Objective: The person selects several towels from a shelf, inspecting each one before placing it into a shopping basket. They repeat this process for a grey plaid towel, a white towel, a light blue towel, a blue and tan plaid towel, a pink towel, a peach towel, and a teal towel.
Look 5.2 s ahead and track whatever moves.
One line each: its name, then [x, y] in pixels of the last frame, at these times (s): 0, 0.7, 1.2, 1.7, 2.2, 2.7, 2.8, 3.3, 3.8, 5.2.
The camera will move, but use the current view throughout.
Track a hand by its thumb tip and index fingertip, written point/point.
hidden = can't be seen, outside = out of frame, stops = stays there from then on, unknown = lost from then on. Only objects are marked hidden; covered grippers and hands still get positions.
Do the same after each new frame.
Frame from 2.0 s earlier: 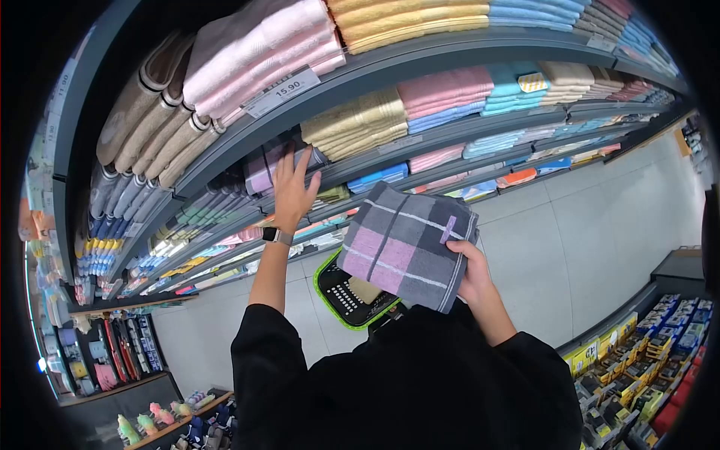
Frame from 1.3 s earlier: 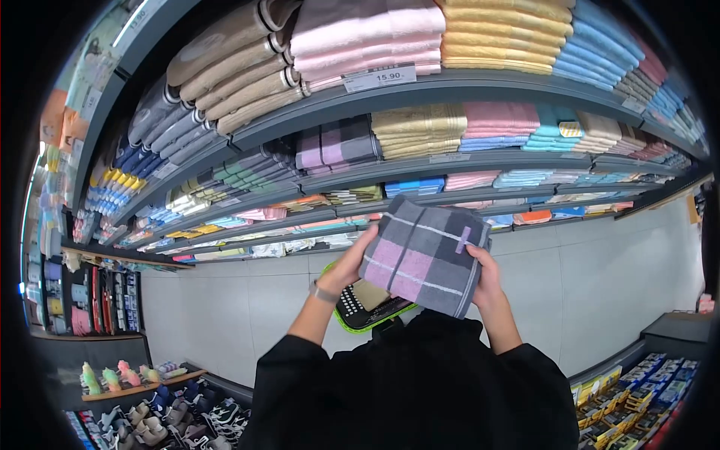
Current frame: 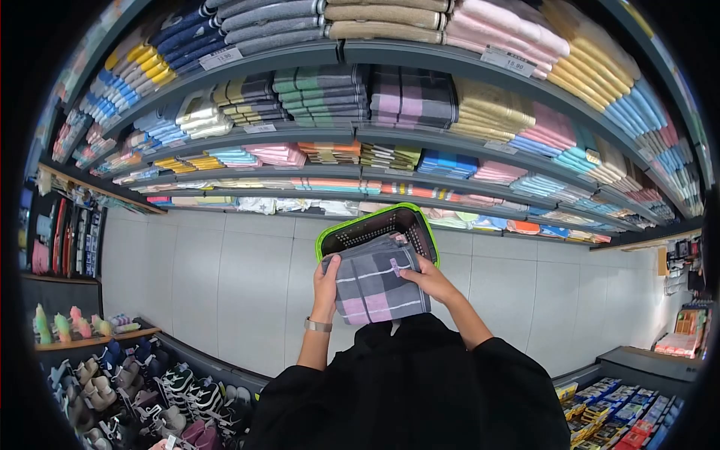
grey and purple plaid towel: [377, 281] [409, 285] [399, 246] [395, 252] [389, 259] stops
grey and green plaid towel: [319, 77] [319, 77] [319, 77] [319, 77] [319, 77] [319, 77] [319, 77] [328, 80] [316, 94] [335, 252]
black shopping basket with green rim: [377, 242] [377, 242] [377, 242] [391, 237] [375, 254] stops
left hand: [337, 257]/[341, 254] [395, 292]/[392, 284] [393, 251]/[391, 246] [381, 264]/[377, 259] [345, 325]/[346, 323] [340, 251]/[341, 246] [326, 203]/[327, 194] [301, 88]/[304, 66] [279, 108]/[283, 85] [317, 263]/[322, 239]
right hand: [401, 271]/[397, 258] [436, 292]/[438, 283] [441, 274]/[443, 272] [427, 263]/[432, 268] [418, 279]/[425, 284] [443, 301]/[440, 303] [446, 300]/[441, 302] [343, 260]/[337, 257] [323, 157]/[305, 155] unknown

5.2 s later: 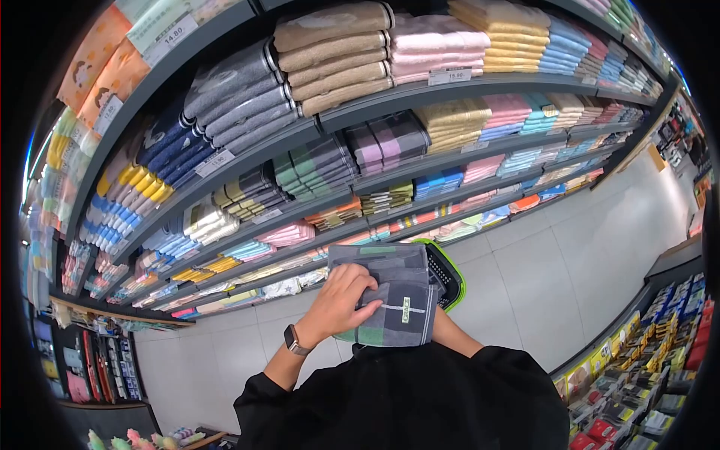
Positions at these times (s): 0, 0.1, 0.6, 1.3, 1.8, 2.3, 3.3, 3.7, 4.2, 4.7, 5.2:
grey and green plaid towel: [382, 294] [377, 297] [367, 303] [369, 289] [364, 291] [352, 278] [356, 268] [355, 271] [347, 278] [335, 267] [337, 266]
left hand: [378, 304]/[374, 283] [385, 304]/[380, 283] [377, 303]/[375, 292] [359, 260]/[349, 257] [362, 256]/[350, 247] [334, 242]/[328, 231] [325, 252]/[328, 242] [311, 271]/[313, 262] [303, 264]/[305, 268] [302, 257]/[305, 250] [301, 252]/[303, 248]

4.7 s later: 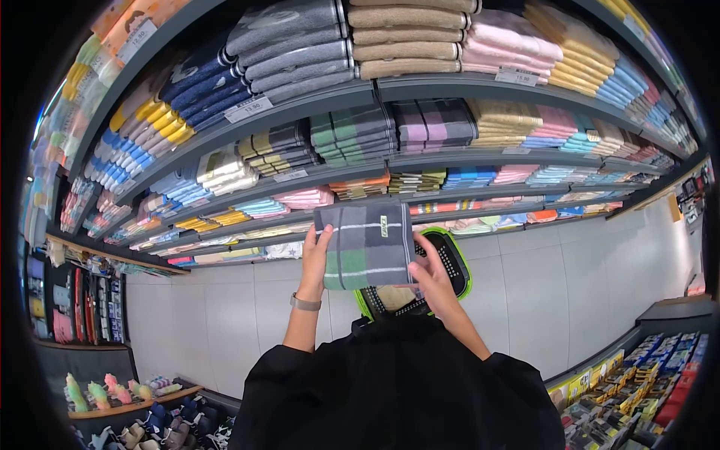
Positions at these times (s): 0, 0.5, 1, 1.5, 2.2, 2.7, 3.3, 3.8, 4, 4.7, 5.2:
grey and green plaid towel: [363, 244] [365, 243] [375, 253] [369, 261] [342, 289] [336, 287] [400, 306] [426, 293] [417, 282] [392, 292] [392, 292]
left hand: [330, 227]/[332, 220] [328, 221]/[330, 217] [342, 227]/[340, 220] [333, 248]/[330, 240] [307, 274]/[314, 260] [307, 282]/[311, 252] [371, 304]/[373, 293] [398, 319]/[396, 314] [370, 352]/[369, 349] [340, 389]/[343, 389] [314, 344]/[317, 345]
right hand: [411, 266]/[416, 236] [402, 263]/[401, 249] [426, 261]/[434, 243] [411, 258]/[410, 238] [359, 270]/[358, 249] [365, 266]/[371, 254] [417, 296]/[418, 286] [435, 289]/[437, 280] [417, 281]/[422, 272] [398, 300]/[402, 297] [416, 321]/[415, 322]

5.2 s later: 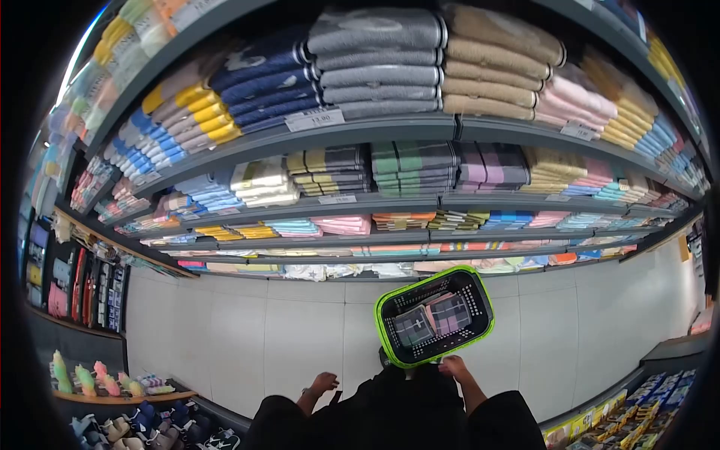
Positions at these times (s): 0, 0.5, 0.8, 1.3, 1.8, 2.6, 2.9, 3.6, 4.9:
grey and yellow plaid towel: [325, 157] [325, 157] [337, 157] [353, 227] [378, 252] [371, 269] [375, 265] [447, 275] [440, 293]
left hand: [335, 374]/[338, 375] [330, 176]/[325, 162] [325, 159]/[320, 149] [351, 262]/[354, 242] [337, 245]/[340, 231] [332, 274]/[326, 261] [326, 252]/[323, 224] [469, 347]/[495, 315] [402, 297]/[397, 269]
right hand: [442, 359]/[441, 359] [467, 365]/[465, 364] [465, 334]/[461, 334] [394, 214]/[363, 213] [442, 240]/[408, 233] [416, 287]/[411, 261] [428, 266]/[423, 248] [445, 239]/[426, 232] [496, 289]/[489, 270]

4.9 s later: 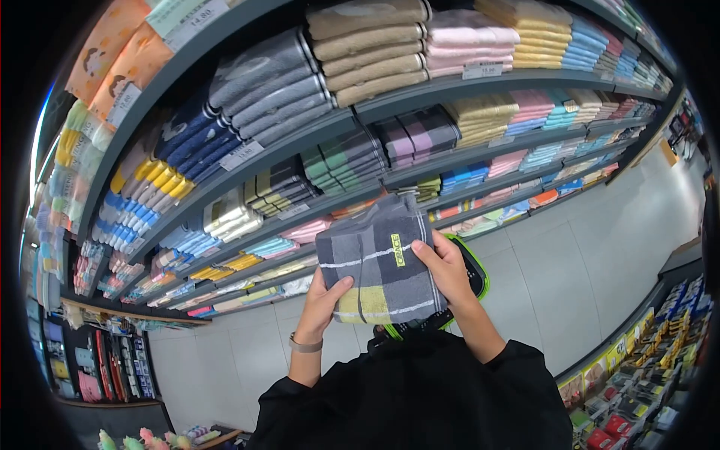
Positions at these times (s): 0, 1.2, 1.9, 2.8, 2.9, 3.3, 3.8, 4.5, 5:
grey and yellow plaid towel: [379, 264] [382, 370] [397, 374] [449, 277] [448, 272] [444, 283] [345, 312] stops
black shopping basket with green rim: [436, 287] [436, 287] [436, 287] [436, 287] [436, 287] [430, 288] [401, 312] [352, 315] [330, 318]
left hand: [342, 277]/[335, 254] [343, 407]/[332, 385] [385, 398]/[387, 386] [445, 289]/[441, 288] [442, 284]/[439, 283] [438, 294]/[432, 294] [405, 349]/[403, 338] [340, 351]/[342, 346] [299, 357]/[302, 354]
right hand: [415, 246]/[408, 231] [396, 391]/[395, 371] [412, 382]/[408, 365] [470, 275]/[471, 272] [469, 273]/[471, 269] [476, 275]/[485, 265] [450, 301]/[457, 298] [400, 329]/[410, 321] [392, 336]/[394, 336]

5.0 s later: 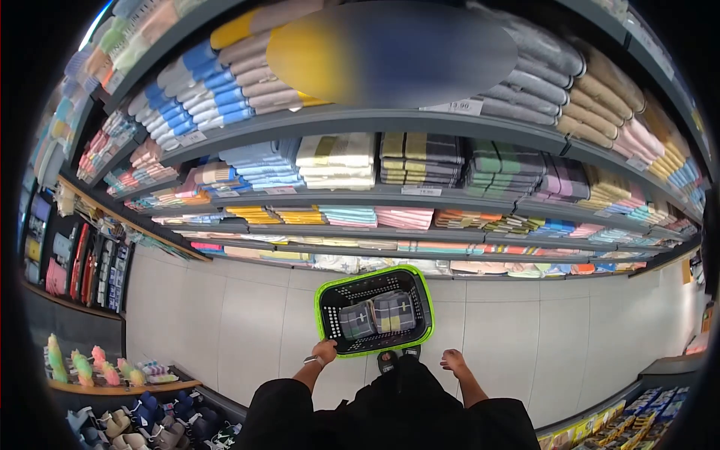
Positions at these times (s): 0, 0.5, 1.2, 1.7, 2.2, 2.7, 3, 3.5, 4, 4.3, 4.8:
white towel: [338, 147] [338, 147] [340, 150] [315, 161] [310, 225] [309, 230] [302, 237] [283, 249] [273, 255] [265, 253] [256, 253]
black shopping basket with green rim: [374, 312] [359, 311] stops
left hand: [333, 347]/[336, 343] [327, 226]/[326, 214] [324, 158]/[337, 144] [297, 179]/[306, 161] [287, 264]/[285, 227] [273, 251]/[259, 212] [264, 247]/[268, 234] [251, 258]/[264, 238] [247, 259]/[254, 240] [234, 257]/[241, 229] [225, 248]/[233, 217]
right hand: [443, 353]/[442, 353] [445, 339]/[443, 341] [378, 340]/[377, 344] [341, 209]/[321, 206] [347, 219]/[328, 210] [338, 226]/[323, 219] [340, 228]/[326, 223] [300, 262]/[314, 243] [291, 277]/[299, 252] [288, 276]/[296, 248] [274, 277]/[288, 251]

